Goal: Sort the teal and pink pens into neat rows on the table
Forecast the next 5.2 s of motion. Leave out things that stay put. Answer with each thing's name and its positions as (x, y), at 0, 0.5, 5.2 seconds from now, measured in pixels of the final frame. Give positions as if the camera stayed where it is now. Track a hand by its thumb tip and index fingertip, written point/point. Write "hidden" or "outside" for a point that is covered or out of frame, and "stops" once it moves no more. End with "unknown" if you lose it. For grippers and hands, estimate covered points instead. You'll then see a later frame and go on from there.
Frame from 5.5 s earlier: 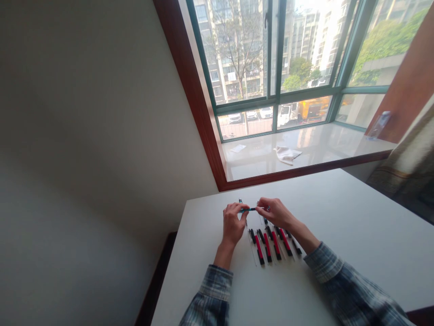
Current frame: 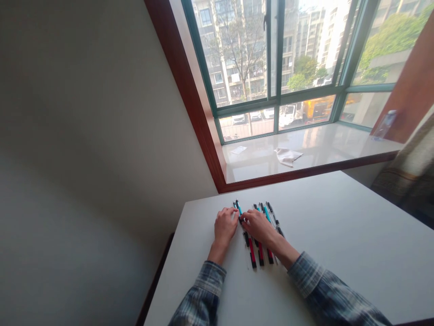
right hand: (246, 221)/(241, 220) (245, 220)/(242, 219) (258, 214)/(251, 198)

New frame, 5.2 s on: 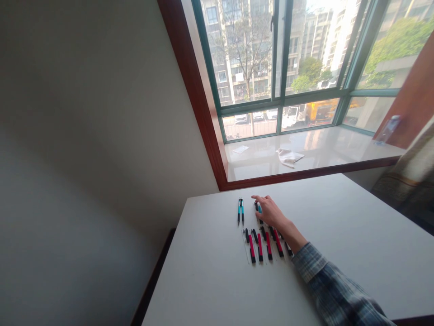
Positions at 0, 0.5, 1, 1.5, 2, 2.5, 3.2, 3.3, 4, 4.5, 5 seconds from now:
black pen grip section: (256, 207) (244, 206) (250, 213) (255, 218) (247, 220) (243, 210) (233, 206) stops
right hand: (259, 211)/(252, 196) (246, 212)/(241, 195) (253, 206)/(246, 196) (260, 208)/(256, 204) (248, 223)/(243, 215) (245, 211)/(243, 209) (249, 219)/(245, 219) (249, 219)/(245, 218) (247, 219)/(243, 219) (248, 219)/(244, 219) (253, 209)/(249, 207)

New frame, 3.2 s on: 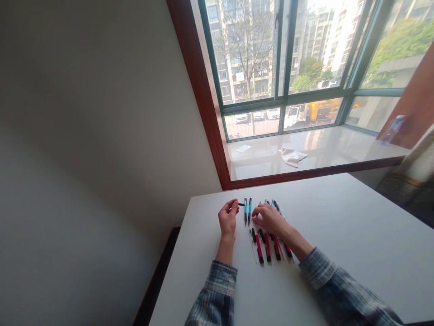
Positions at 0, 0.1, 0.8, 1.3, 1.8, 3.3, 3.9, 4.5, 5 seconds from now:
black pen grip section: (240, 205) (241, 204) (240, 205) (240, 206) (238, 203) (245, 206) (247, 203) stops
left hand: (238, 201)/(237, 200) (238, 201)/(237, 199) (238, 201)/(236, 199) (237, 201)/(237, 199) (235, 201)/(231, 203) (251, 206)/(244, 199) (250, 206)/(248, 203) stops
right hand: (256, 218)/(252, 218) (256, 218)/(252, 217) (254, 218)/(250, 217) (254, 218)/(251, 217) (260, 208)/(256, 205) (253, 202)/(251, 203) (256, 198)/(255, 199) (256, 199)/(255, 200) (256, 200)/(256, 206)

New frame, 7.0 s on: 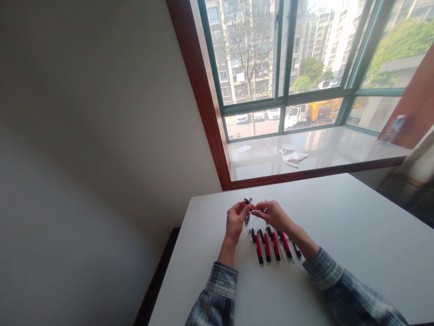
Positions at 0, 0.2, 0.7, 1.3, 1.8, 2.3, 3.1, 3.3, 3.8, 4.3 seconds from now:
teal pen barrel: (267, 216) (267, 216) (267, 216) (270, 207) (259, 204) (261, 201) (264, 204) (257, 202) (257, 201) (258, 205)
left hand: (251, 205)/(250, 201) (245, 202)/(246, 200) (249, 204)/(245, 199) (251, 204)/(248, 200) (253, 204)/(251, 201) (255, 208)/(253, 204) (258, 211)/(259, 208) (254, 207)/(252, 204) (252, 206)/(250, 203) (256, 210)/(254, 207)
right hand: (252, 211)/(253, 213) (264, 210)/(260, 199) (267, 220)/(260, 200) (268, 222)/(260, 203) (256, 221)/(249, 198) (255, 218)/(251, 196) (261, 206)/(258, 187) (262, 205)/(258, 202) (261, 204)/(260, 204) (264, 199)/(262, 196)

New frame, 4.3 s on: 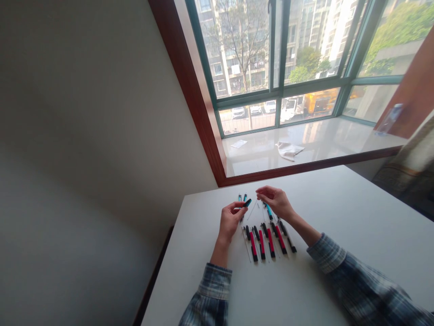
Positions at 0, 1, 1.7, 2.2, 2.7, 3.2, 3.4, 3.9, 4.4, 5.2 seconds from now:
black pen grip section: (248, 203) (243, 199) (240, 197) (237, 198) (238, 201) (240, 201) (240, 201) (233, 199) (240, 201) (242, 205)
teal pen barrel: (246, 206) (246, 201) (241, 202) (239, 203) (240, 206) (242, 207) (241, 207) (237, 203) (241, 205) (244, 205)
thin pen refill: (252, 212) (251, 214) (254, 211) (251, 207) (250, 182) (239, 186) (238, 192) (228, 194) (241, 193) (244, 198)
left hand: (250, 207)/(248, 204) (247, 205)/(244, 200) (242, 202)/(240, 199) (240, 203)/(238, 200) (242, 207)/(241, 201) (243, 208)/(243, 201) (242, 207)/(242, 201) (237, 206)/(238, 201) (243, 207)/(242, 202) (245, 208)/(245, 204)
right hand: (258, 196)/(256, 193) (255, 206)/(249, 206) (253, 207)/(258, 208) (257, 208)/(256, 205) (248, 185)/(249, 181) (237, 189)/(241, 185) (237, 193)/(241, 188) (258, 204)/(261, 206) (255, 188)/(255, 186) (247, 185)/(248, 181)

